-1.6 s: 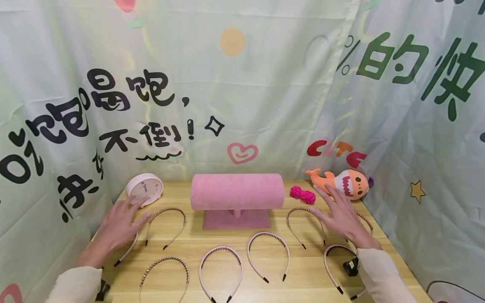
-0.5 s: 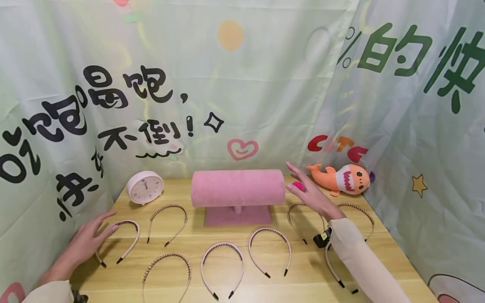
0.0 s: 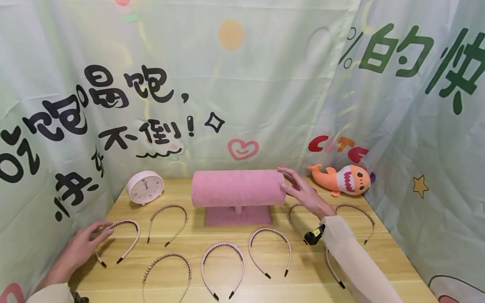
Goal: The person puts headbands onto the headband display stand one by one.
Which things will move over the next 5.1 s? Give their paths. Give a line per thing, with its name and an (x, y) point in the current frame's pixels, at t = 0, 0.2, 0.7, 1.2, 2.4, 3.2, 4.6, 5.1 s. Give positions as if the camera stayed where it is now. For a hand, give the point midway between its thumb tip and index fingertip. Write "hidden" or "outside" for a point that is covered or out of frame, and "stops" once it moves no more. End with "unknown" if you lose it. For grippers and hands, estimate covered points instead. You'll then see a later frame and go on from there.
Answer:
pale pink toothed headband: (118, 241) (118, 241) (118, 240) (115, 241) (108, 245) (107, 246) (109, 232) (125, 219)
left hand: (114, 227) (112, 229) (111, 231) (109, 232) (99, 237) (94, 242) (95, 224) (117, 209)

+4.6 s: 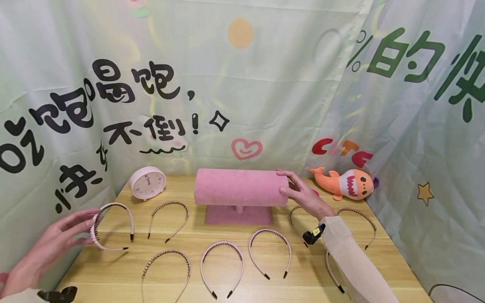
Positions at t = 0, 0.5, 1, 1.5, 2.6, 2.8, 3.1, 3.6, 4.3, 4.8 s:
pale pink toothed headband: (111, 226) (128, 215) (153, 196) (174, 189) (194, 186) (196, 185) (199, 186) (200, 186) (204, 186) (210, 186)
left hand: (97, 218) (120, 204) (147, 189) (170, 181) (194, 176) (197, 175) (201, 176) (201, 176) (206, 177) (214, 177)

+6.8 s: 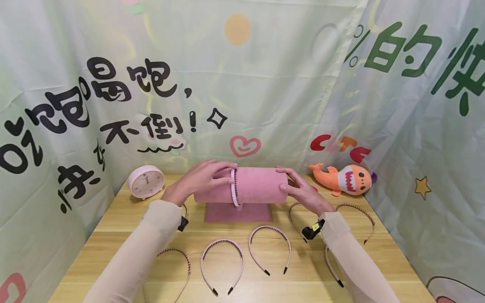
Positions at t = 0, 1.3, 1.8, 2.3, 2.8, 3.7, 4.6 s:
thin brown toothed headband: (182, 215) (182, 215) (182, 215) (182, 215) (182, 215) (166, 217) (165, 217)
left hand: (239, 175) (207, 166) (184, 179) (171, 192) (171, 199) (171, 205) (163, 206)

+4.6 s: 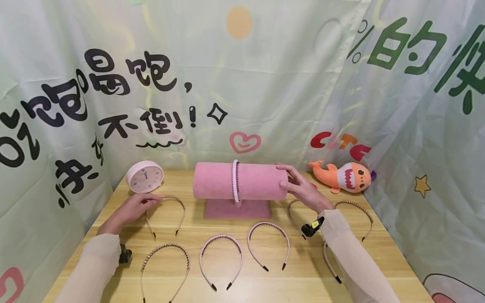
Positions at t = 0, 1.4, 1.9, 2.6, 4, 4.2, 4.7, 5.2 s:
thin brown toothed headband: (165, 215) (166, 218) (166, 218) (166, 213) (184, 182) (188, 181) (196, 179) (199, 181)
left hand: (162, 202) (154, 208) (153, 208) (152, 199) (180, 171) (186, 170) (197, 166) (201, 167)

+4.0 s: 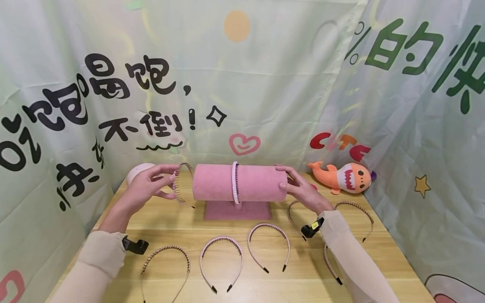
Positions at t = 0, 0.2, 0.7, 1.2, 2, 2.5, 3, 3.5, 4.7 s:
thin brown toothed headband: (183, 184) (188, 183) (196, 181) (198, 183) (209, 184) (220, 184) (227, 184) stops
left hand: (180, 173) (185, 172) (196, 168) (201, 169) (211, 171) (223, 171) (230, 171) (233, 171) (186, 186)

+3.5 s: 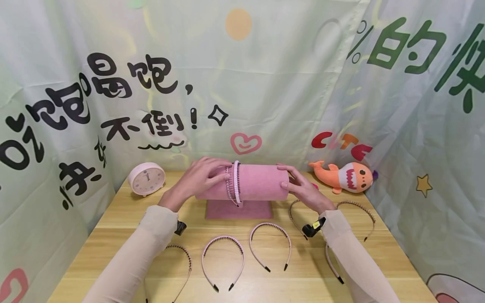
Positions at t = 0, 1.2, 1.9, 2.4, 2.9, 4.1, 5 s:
thin beaded toothed headband: (170, 271) (170, 271) (170, 271) (170, 271) (167, 271) (164, 245) (166, 218)
left hand: (234, 171) (188, 186) (179, 226) (174, 251) (176, 247) (155, 230) (154, 206)

